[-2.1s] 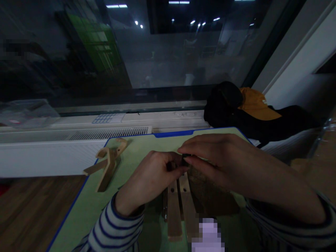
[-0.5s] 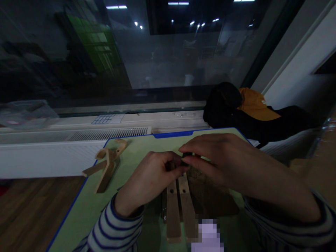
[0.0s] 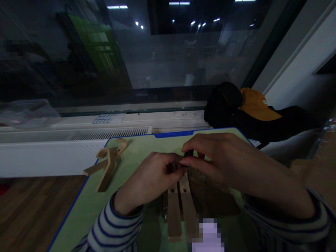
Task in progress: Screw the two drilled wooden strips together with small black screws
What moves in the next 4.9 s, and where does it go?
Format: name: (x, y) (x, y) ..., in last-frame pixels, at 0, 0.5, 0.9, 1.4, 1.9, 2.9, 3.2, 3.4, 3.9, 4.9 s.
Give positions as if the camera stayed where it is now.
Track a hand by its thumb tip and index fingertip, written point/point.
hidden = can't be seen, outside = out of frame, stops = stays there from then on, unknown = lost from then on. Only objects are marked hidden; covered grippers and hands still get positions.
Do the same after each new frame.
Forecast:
right hand: (185, 161)/(184, 157) (190, 161)/(178, 159) (188, 160)/(182, 159) (187, 163)/(186, 158) (189, 163)/(179, 161) (186, 163)/(180, 156) (189, 163)/(177, 160) (188, 162)/(180, 162) (187, 161)/(183, 158) (187, 162)/(180, 160)

